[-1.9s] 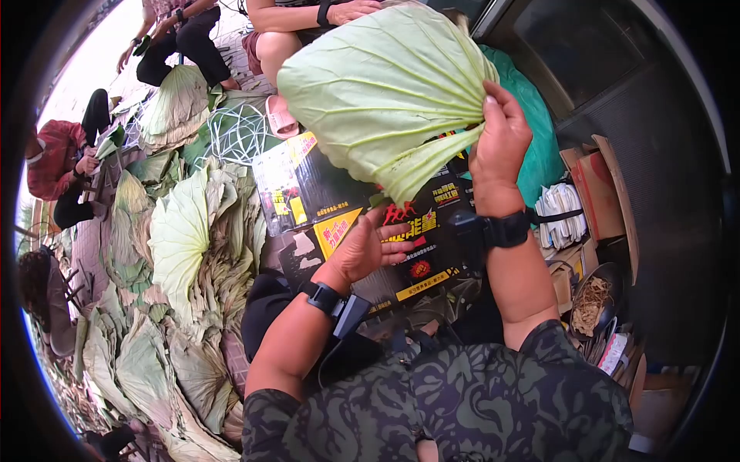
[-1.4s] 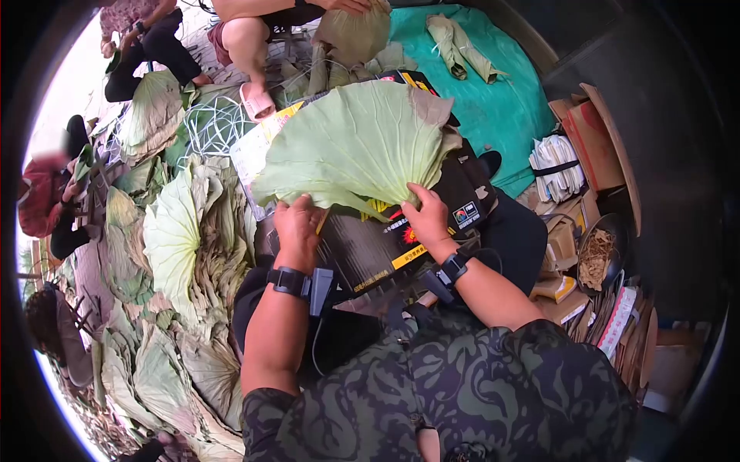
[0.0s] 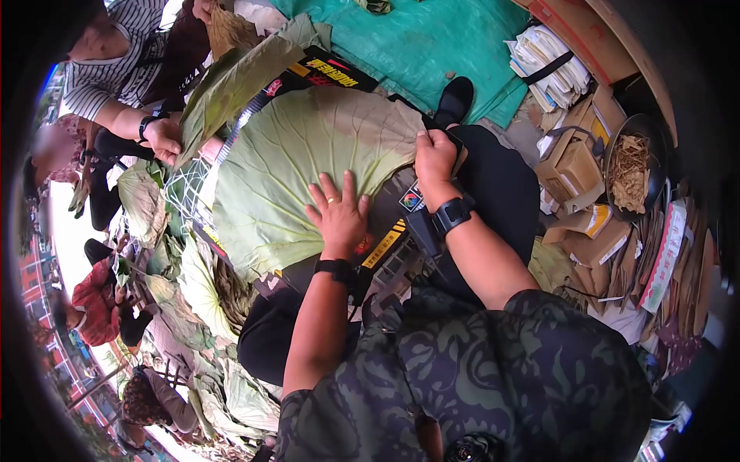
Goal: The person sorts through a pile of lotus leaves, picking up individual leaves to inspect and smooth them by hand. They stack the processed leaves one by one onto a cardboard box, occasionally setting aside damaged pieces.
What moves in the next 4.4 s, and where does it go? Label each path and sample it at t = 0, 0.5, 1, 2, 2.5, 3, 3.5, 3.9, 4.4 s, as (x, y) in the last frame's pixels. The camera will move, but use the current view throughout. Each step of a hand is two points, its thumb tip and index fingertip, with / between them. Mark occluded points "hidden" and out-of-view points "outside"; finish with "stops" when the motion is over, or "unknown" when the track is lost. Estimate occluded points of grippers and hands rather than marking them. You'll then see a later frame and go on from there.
large green lotus leaf with a brown corner: (310, 167) (295, 185) (241, 299) stops
gray-green dried lotus leaf: hidden hidden (215, 96) (277, 224) (292, 185) (303, 175) (306, 176) (317, 160) (317, 160)
left hand: (366, 197)/(342, 171) (332, 234)/(305, 215) (351, 246)/(323, 226) (253, 245)/(260, 219) (248, 253)/(240, 237) (265, 231)/(243, 237) (248, 244)/(220, 258) (297, 229)/(265, 216) (196, 142)/(210, 147)
right hand: (416, 131)/(415, 138) (356, 176)/(349, 150) (300, 162)/(287, 127) (306, 221)/(285, 204) (334, 165)/(321, 136) (335, 161)/(326, 134) (317, 217)/(304, 189) (317, 218)/(304, 189) (336, 220)/(322, 198)

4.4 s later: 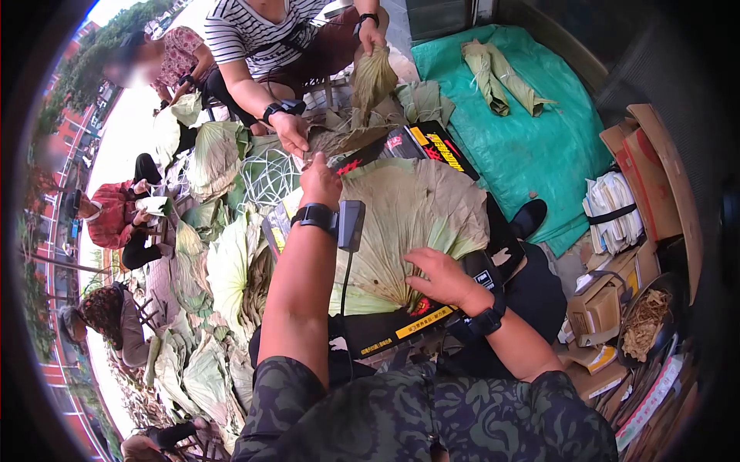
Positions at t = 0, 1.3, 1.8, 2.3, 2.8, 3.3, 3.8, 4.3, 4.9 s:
brown wrinkled lotus leaf: (345, 141) (346, 279) (305, 211) (363, 234) (365, 237) (368, 237) (380, 238) stops
gray-tan dried lotus leaf with dark spots: hidden hidden hidden hidden (315, 147) (315, 147) (315, 147) (308, 131) (339, 219)
left hand: (318, 148)/(324, 159) (290, 280)/(294, 270) (260, 254)/(265, 241) (347, 291)/(352, 278) (291, 244)/(275, 249) (277, 245)/(276, 250) (347, 264)/(330, 235) (362, 276)/(352, 247) (319, 244)/(341, 227)
right hand: (411, 280)/(408, 257) (373, 252)/(367, 241) (386, 184)/(362, 176) (392, 260)/(386, 247) (401, 255)/(399, 233) (447, 200)/(447, 188) (412, 195)/(415, 171) (312, 164)/(314, 154) (391, 248)/(384, 234)

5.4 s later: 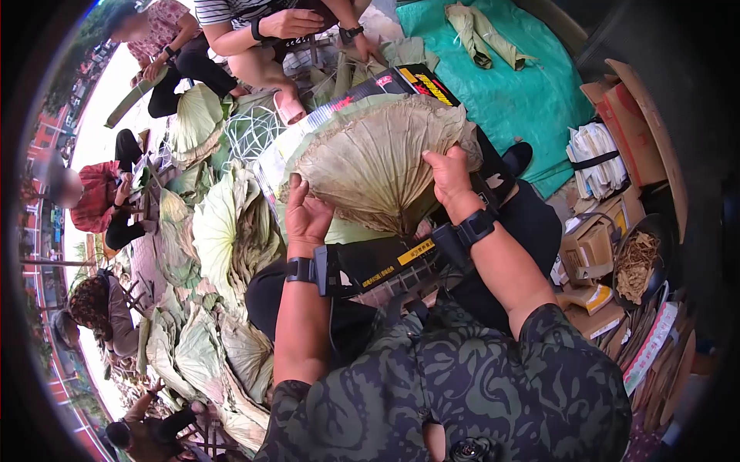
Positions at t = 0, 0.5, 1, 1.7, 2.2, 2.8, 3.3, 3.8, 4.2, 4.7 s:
gray-tan dried lotus leaf with dark spots: (379, 162) (365, 156) (372, 155) (381, 156) stops
left hand: (307, 182)/(300, 164) (315, 192)/(289, 191) (325, 194)/(282, 189) (359, 206)/(339, 180) (392, 274)/(384, 218) (387, 239)/(372, 206) (383, 239)/(372, 206) (370, 242)/(359, 212) (369, 242)/(362, 220) (339, 208)/(363, 198)
right hand: (423, 150)/(423, 136) (425, 152)/(433, 131) (378, 191)/(377, 160) (378, 202)/(376, 171) (384, 207)/(379, 175) (405, 190)/(408, 164) (395, 226)/(394, 197) (396, 231)/(393, 199) stops

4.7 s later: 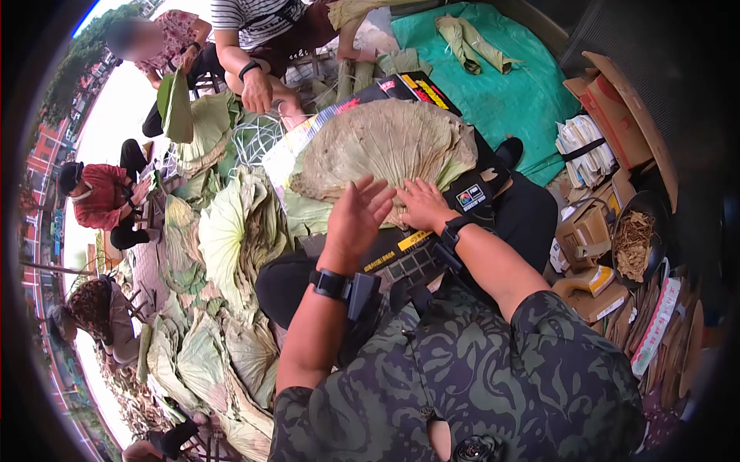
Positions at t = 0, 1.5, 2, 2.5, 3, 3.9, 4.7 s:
left hand: (351, 184)/(372, 178) (472, 286)/(479, 269) (475, 294)/(484, 277) (499, 287)/(510, 269) (496, 300)/(507, 282) (376, 206)/(375, 187) (375, 214)/(373, 193)
right hand: (403, 217)/(399, 188) (403, 214)/(398, 186) (402, 213)/(398, 185) (403, 215)/(399, 186) (402, 215)/(398, 186) (405, 219)/(399, 189) (400, 182)/(400, 146)

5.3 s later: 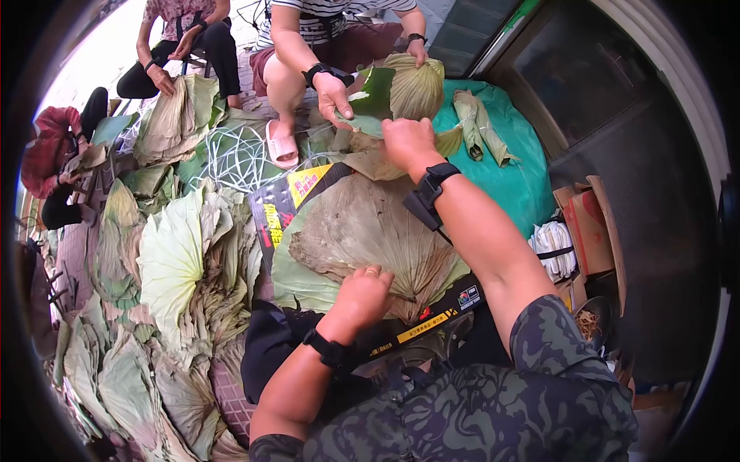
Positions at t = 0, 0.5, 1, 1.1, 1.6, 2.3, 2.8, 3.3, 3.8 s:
large pale green lotus leaf with a brown patch: (387, 136) (422, 121) (384, 232) (383, 238) (378, 237) (381, 237) (386, 244) (283, 278) (283, 278)
left hand: (389, 300)/(388, 274) (401, 298)/(397, 269) (366, 258)/(369, 247) (357, 260)/(354, 248) (354, 258)/(351, 246) (339, 269)/(329, 259) (344, 286)/(343, 288) (396, 287)/(393, 267) (396, 291)/(382, 259)
right hand: (391, 142)/(394, 132) (467, 121)/(470, 116) (427, 264)/(415, 264) (424, 288)/(413, 292) (442, 254)/(447, 258) (449, 264)/(450, 271) (451, 274)/(466, 261) (398, 283)/(396, 252) (422, 225)/(427, 200)

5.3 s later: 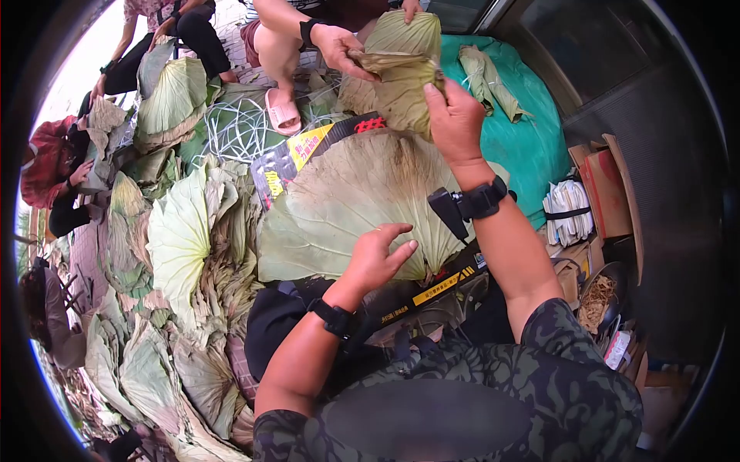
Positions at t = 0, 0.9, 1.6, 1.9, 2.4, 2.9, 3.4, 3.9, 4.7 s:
gray-brown dried lotus leaf: (399, 79) (393, 180) (388, 187) (383, 187) (385, 191) (385, 191) (385, 191) (385, 191) hidden
pale green and beige lotus leaf: hidden hidden hidden hidden hidden (391, 90) (370, 78) (426, 57) (389, 182)
left hand: (412, 245)/(406, 225) (360, 208)/(351, 202) (349, 213)/(334, 206) (334, 212)/(317, 200) (397, 247)/(384, 214) (394, 249)/(384, 214) (394, 236)/(385, 206) (407, 236)/(400, 213) (365, 211)/(361, 195)
right hand: (427, 94)/(427, 93) (445, 197)/(450, 191) (393, 236)/(398, 203) (387, 245)/(388, 213) (414, 237)/(415, 210) (431, 214)/(436, 188) (360, 115)/(368, 81) (471, 93)/(470, 94) (468, 197)/(453, 187)

